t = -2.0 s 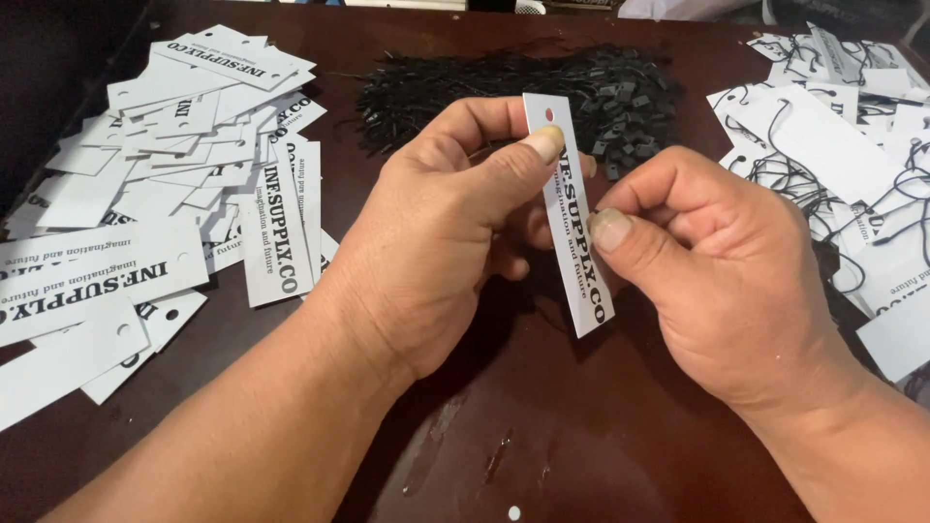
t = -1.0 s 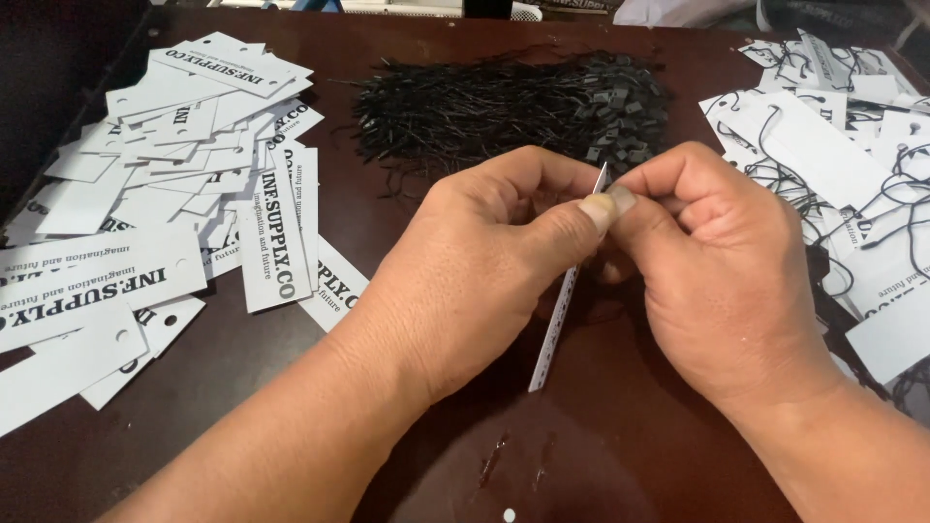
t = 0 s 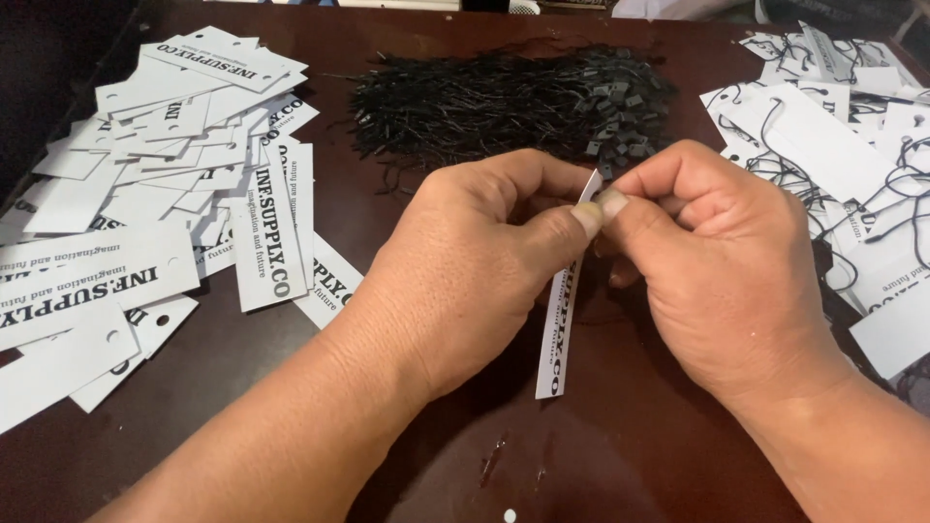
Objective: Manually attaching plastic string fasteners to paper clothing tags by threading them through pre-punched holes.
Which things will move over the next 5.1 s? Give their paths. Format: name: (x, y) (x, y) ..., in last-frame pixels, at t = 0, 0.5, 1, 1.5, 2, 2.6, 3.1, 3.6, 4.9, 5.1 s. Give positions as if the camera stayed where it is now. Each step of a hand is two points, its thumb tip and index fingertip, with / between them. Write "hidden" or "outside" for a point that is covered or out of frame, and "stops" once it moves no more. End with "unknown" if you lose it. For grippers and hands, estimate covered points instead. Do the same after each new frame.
white printed paper tag: (568, 285) (578, 290) (579, 287) (574, 301) (589, 324) (545, 311) (583, 326) (638, 310) (668, 230) (696, 231)
black string fastener: hidden hidden hidden hidden hidden hidden hidden hidden (619, 178) (638, 180)
left hand: (603, 205)/(615, 204) (596, 216)/(615, 214) (593, 218)/(619, 221) (578, 204)/(607, 229) (573, 208)/(576, 232) (564, 211)/(585, 233) (568, 210)/(574, 232) (546, 200)/(543, 239) (551, 206)/(554, 219) (557, 219)/(567, 239)
right hand: (610, 200)/(603, 223) (613, 199)/(606, 226) (612, 201)/(620, 214) (599, 201)/(610, 218) (584, 208)/(598, 225) (591, 209)/(603, 231) (581, 211)/(591, 226) (631, 207)/(567, 234) (671, 198)/(687, 138) (704, 199)/(720, 138)

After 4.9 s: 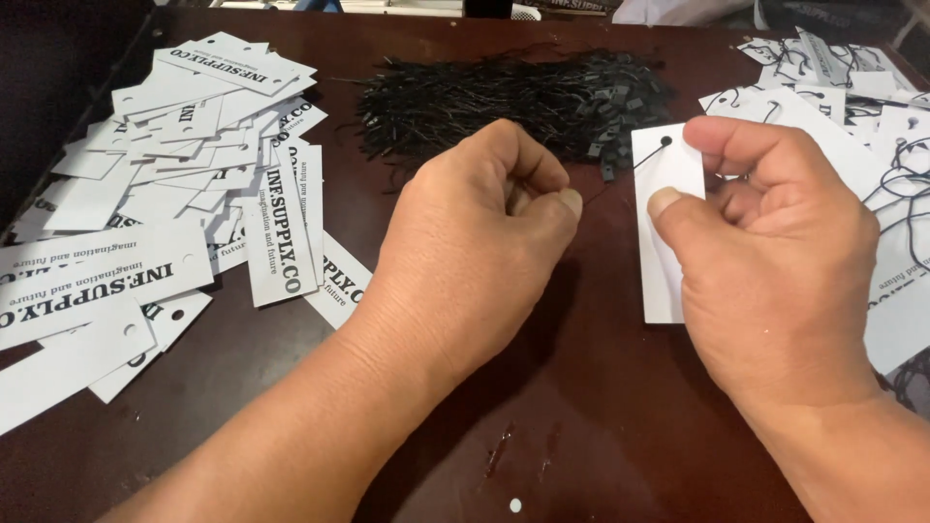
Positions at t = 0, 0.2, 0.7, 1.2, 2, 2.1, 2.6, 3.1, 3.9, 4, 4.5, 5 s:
white printed paper tag: (670, 222) (696, 223) (747, 190) (873, 168) (845, 200) stops
black string fastener: (622, 174) (640, 176) (743, 128) (850, 149) (832, 173) (830, 177) (818, 193) stops
black string fastener: hidden hidden hidden (518, 226) (518, 226) (518, 226) (518, 226) (524, 228) (551, 235) (545, 238) (528, 220) (527, 210)
left hand: (556, 202)/(559, 215) (562, 214)/(572, 235) (626, 252)/(626, 259) (713, 340)/(720, 292) (425, 123)/(441, 104) (410, 123)/(429, 100) (420, 127)/(446, 121) (435, 144)/(460, 155) (507, 229)/(497, 223) (501, 223)/(499, 222) (490, 209)/(477, 225) (490, 215)/(476, 222)
right hand: (672, 196)/(688, 138) (704, 197)/(720, 137) (752, 181)/(771, 147) (885, 178)/(891, 138) (846, 140)/(825, 98) (763, 153)/(744, 123) (601, 231)/(561, 199) (559, 258)/(537, 218) (571, 237)/(555, 173) (572, 233)/(556, 179) (568, 205)/(553, 182) (570, 191)/(570, 200)

